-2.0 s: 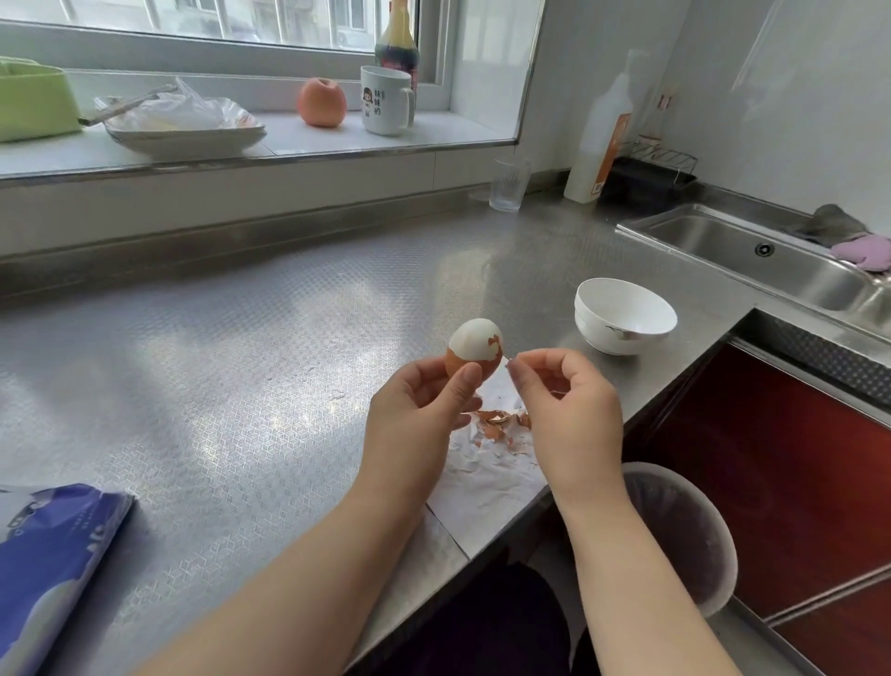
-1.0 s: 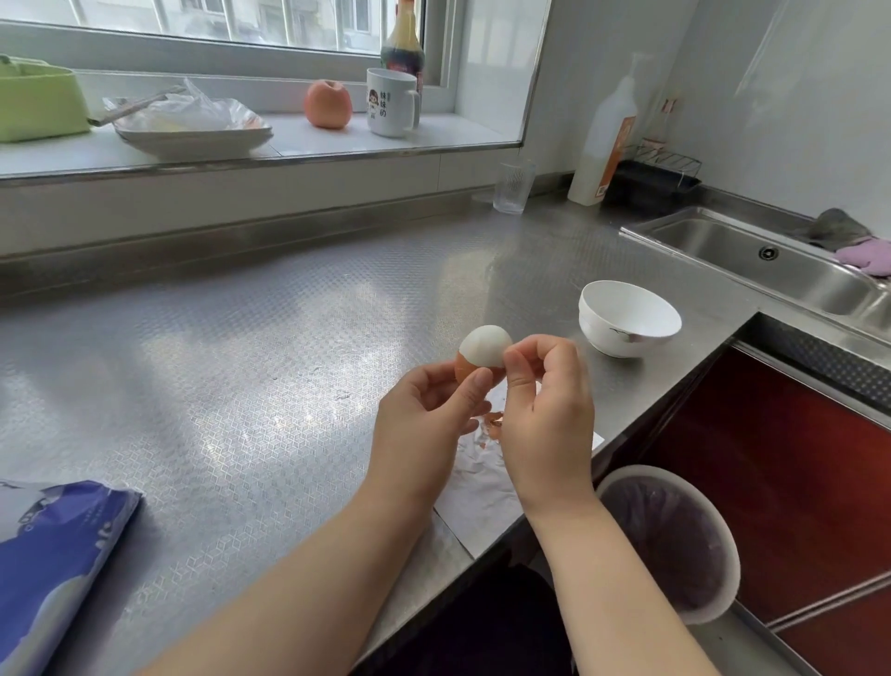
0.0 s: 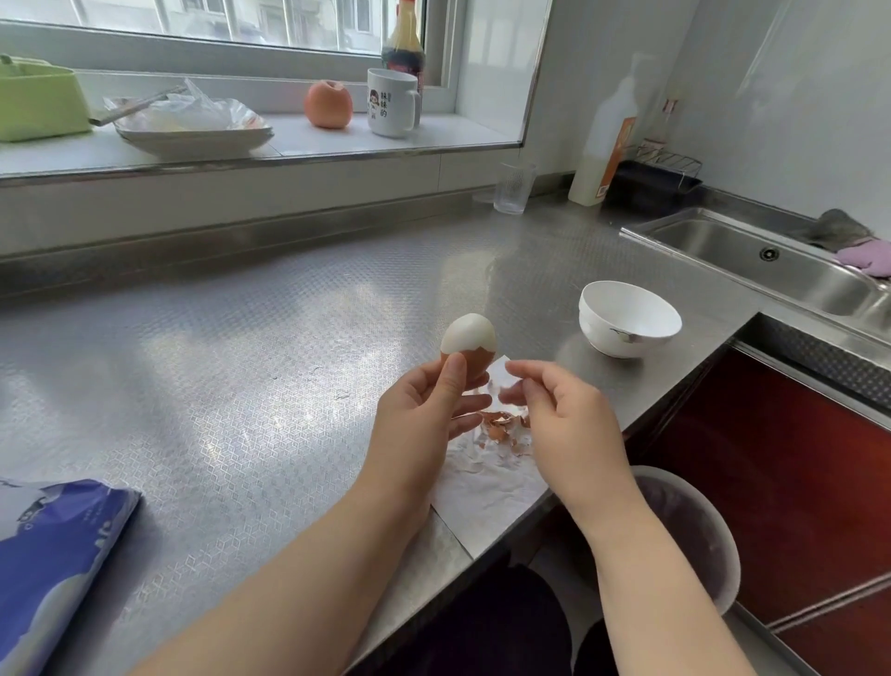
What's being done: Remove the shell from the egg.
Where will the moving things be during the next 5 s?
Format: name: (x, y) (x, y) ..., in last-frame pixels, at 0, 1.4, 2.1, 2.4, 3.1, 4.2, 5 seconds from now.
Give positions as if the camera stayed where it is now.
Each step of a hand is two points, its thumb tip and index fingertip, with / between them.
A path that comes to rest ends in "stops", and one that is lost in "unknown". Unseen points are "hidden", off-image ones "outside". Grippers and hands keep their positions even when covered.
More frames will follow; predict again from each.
boiled egg with brown shell: (469, 344) (478, 346) (477, 341) (487, 350) (487, 348) (467, 340) (481, 346)
left hand: (460, 355)/(480, 354) (467, 354)/(487, 361) (461, 358)/(488, 357) (468, 357)/(484, 369) (481, 368)/(485, 363) (455, 360)/(475, 355) (476, 363)/(496, 372)
right hand: (525, 377)/(501, 363) (536, 332)/(531, 343) (501, 356)/(504, 316) (501, 359)/(507, 341) (505, 356)/(509, 359) (527, 379)/(510, 342) (494, 367)/(498, 368)

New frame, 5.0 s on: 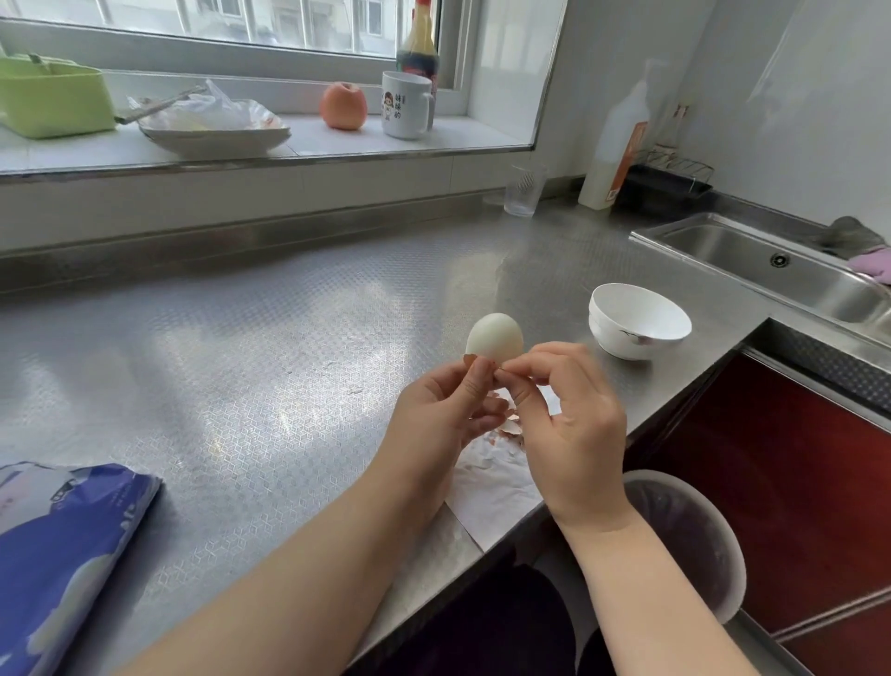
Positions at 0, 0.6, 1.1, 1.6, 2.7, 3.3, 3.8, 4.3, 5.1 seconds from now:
boiled egg with brown shell: (494, 343) (484, 340) (483, 342) (489, 343) (571, 360) (502, 373) (513, 382) (491, 372) (492, 371)
left hand: (490, 359)/(509, 369) (477, 356)/(499, 359) (481, 359)/(491, 357) (489, 363)/(495, 355) (460, 417)/(492, 367) (513, 384)/(506, 354) (519, 405)/(510, 357) (511, 383)/(494, 350) (509, 397)/(488, 338)
right hand: (507, 364)/(511, 365) (523, 374)/(530, 350) (532, 377)/(521, 366) (521, 406)/(508, 374) (580, 362)/(560, 351) (527, 373)/(524, 345) (537, 363)/(535, 366) (527, 361)/(526, 364) (515, 351)/(515, 343)

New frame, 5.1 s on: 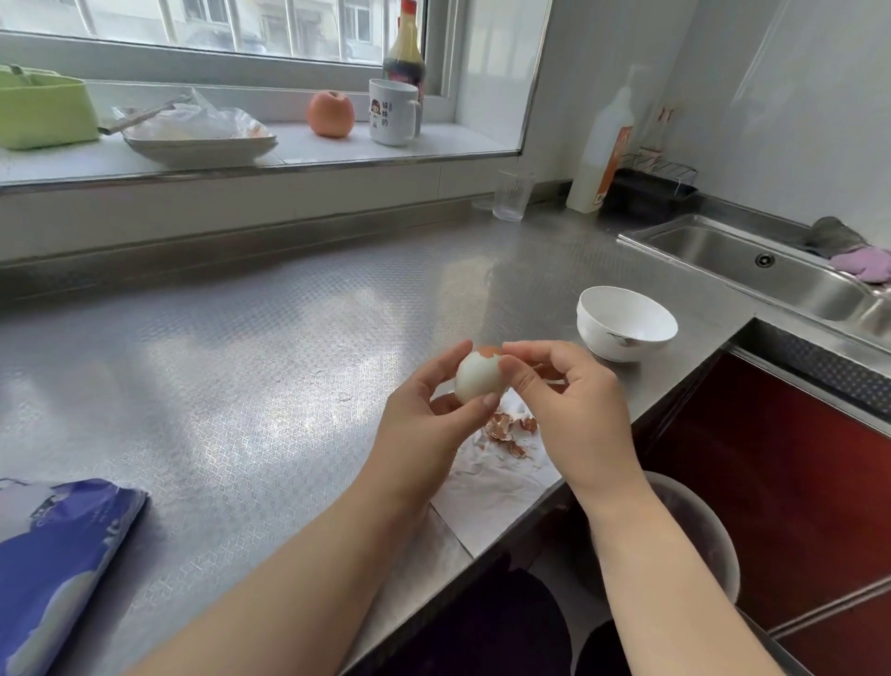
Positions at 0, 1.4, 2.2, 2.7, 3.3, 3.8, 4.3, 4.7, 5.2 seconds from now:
boiled egg with brown shell: (479, 376) (456, 361) (487, 378) (472, 369) (480, 369) (493, 388) (478, 390) (472, 379) (477, 398)
left hand: (497, 401)/(476, 343) (463, 370)/(454, 342) (501, 395)/(487, 352) (475, 377)/(479, 353) (468, 367)/(482, 352) (490, 381)/(497, 358) (492, 389)/(484, 364) (481, 382)/(467, 347) (478, 368)/(477, 360)
right hand: (501, 355)/(501, 348) (508, 401)/(516, 406) (518, 355)/(514, 361) (521, 353)/(511, 363) (517, 369)/(504, 349) (514, 367)/(514, 365) (505, 364)/(505, 371) (535, 393)/(503, 364) (486, 375)/(483, 370)

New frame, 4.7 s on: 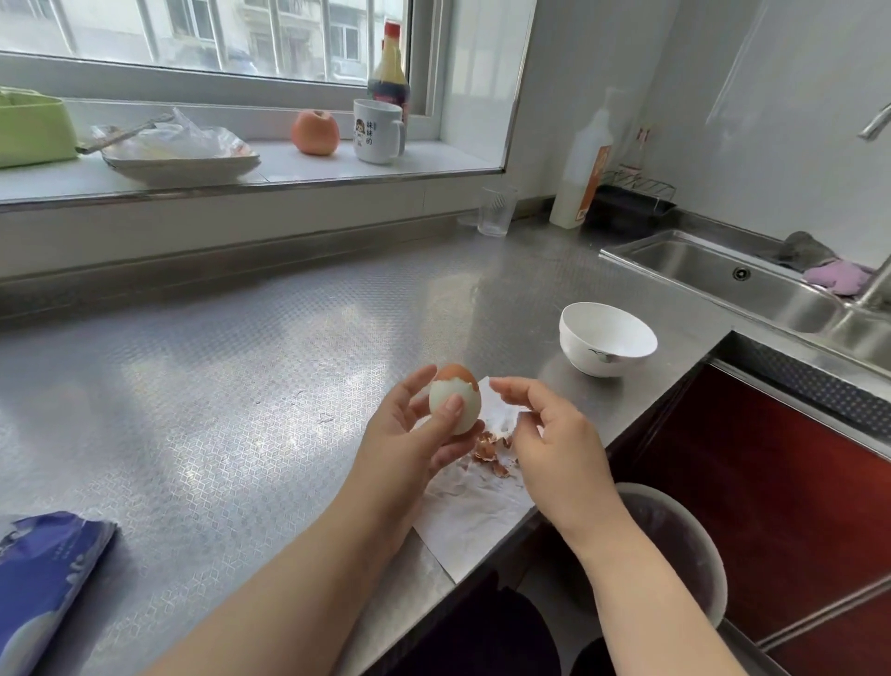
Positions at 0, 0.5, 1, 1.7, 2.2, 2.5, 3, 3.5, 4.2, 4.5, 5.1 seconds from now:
boiled egg with brown shell: (454, 399) (458, 418) (463, 415) (456, 424) (459, 417) (456, 409) (460, 405) (460, 421) (457, 408) (459, 419) (464, 424)
left hand: (462, 402)/(449, 367) (459, 389)/(459, 380) (457, 390)/(465, 386) (456, 391)/(459, 388) (451, 389)/(461, 385) (454, 383)/(459, 377) (456, 392)/(459, 371) (467, 398)/(464, 380) (451, 390)/(461, 373) (456, 394)/(462, 372) (463, 397)/(469, 385)
right hand: (517, 411)/(485, 383) (467, 396)/(464, 390) (500, 379)/(496, 385) (471, 393)/(467, 385) (503, 363)/(494, 366) (492, 403)/(488, 394) (487, 380)/(473, 356) (477, 392)/(476, 395) (497, 411)/(488, 409) (466, 406)/(459, 381) (484, 392)/(483, 396)

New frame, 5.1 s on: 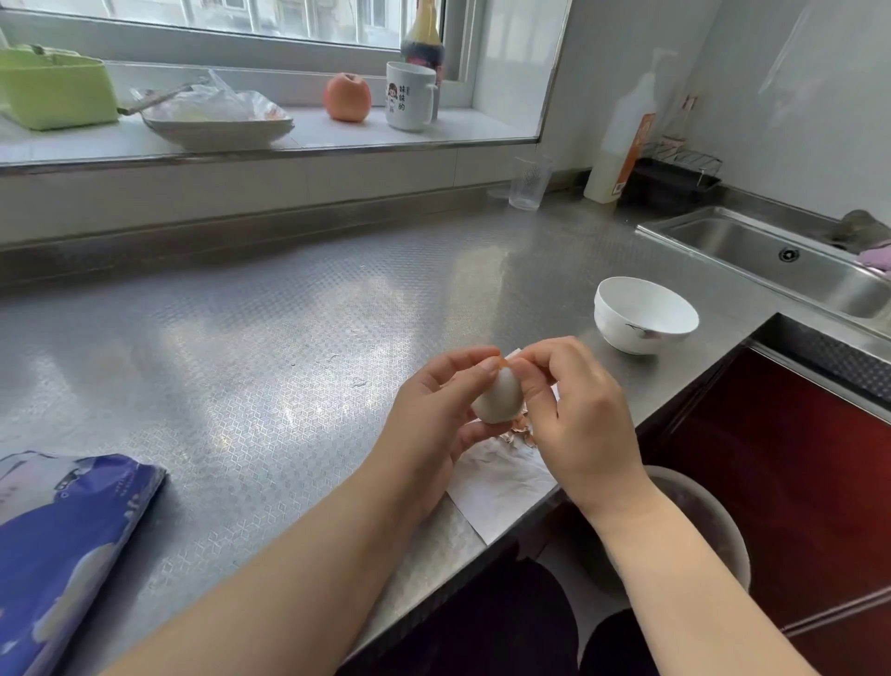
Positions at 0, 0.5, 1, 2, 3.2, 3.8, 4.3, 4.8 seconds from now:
boiled egg with brown shell: (498, 392) (485, 380) (500, 397) (500, 391) (491, 388) (506, 386) (514, 394) (517, 395)
left hand: (499, 364)/(505, 353) (479, 357)/(488, 341) (498, 364)/(507, 363) (492, 368)/(502, 361) (485, 356)/(501, 355) (534, 396)/(520, 358) (541, 403)/(530, 365) (539, 406)/(532, 370)
right hand: (521, 359)/(518, 365) (533, 384)/(531, 370) (510, 371)/(502, 360) (548, 375)/(535, 375) (539, 390)/(526, 359) (523, 371)/(518, 357) (536, 369)/(528, 370) (541, 347)/(533, 357)

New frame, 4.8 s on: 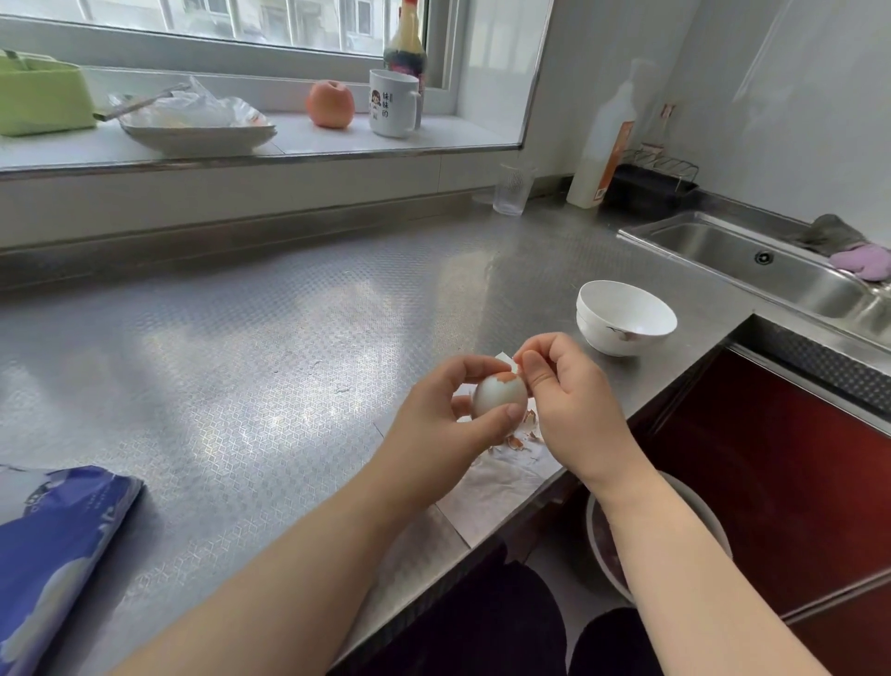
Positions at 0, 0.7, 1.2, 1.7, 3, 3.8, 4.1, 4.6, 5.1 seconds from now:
boiled egg with brown shell: (500, 399) (482, 378) (490, 383) (492, 391) (470, 378) (493, 399) (496, 399) (473, 379) (473, 380)
left hand: (521, 409)/(514, 373) (477, 379)/(470, 330) (512, 395)/(497, 357) (514, 397)/(502, 364) (467, 376)/(470, 347) (503, 390)/(509, 366) (503, 393)/(508, 369) (470, 384)/(472, 347) (506, 385)/(484, 347)
right hand: (523, 350)/(515, 360) (534, 394)/(506, 371) (499, 371)/(497, 354) (511, 359)/(507, 365) (526, 372)/(509, 353) (510, 360)/(511, 373) (513, 355)/(512, 367) (515, 397)/(515, 392) (502, 370)/(500, 342)

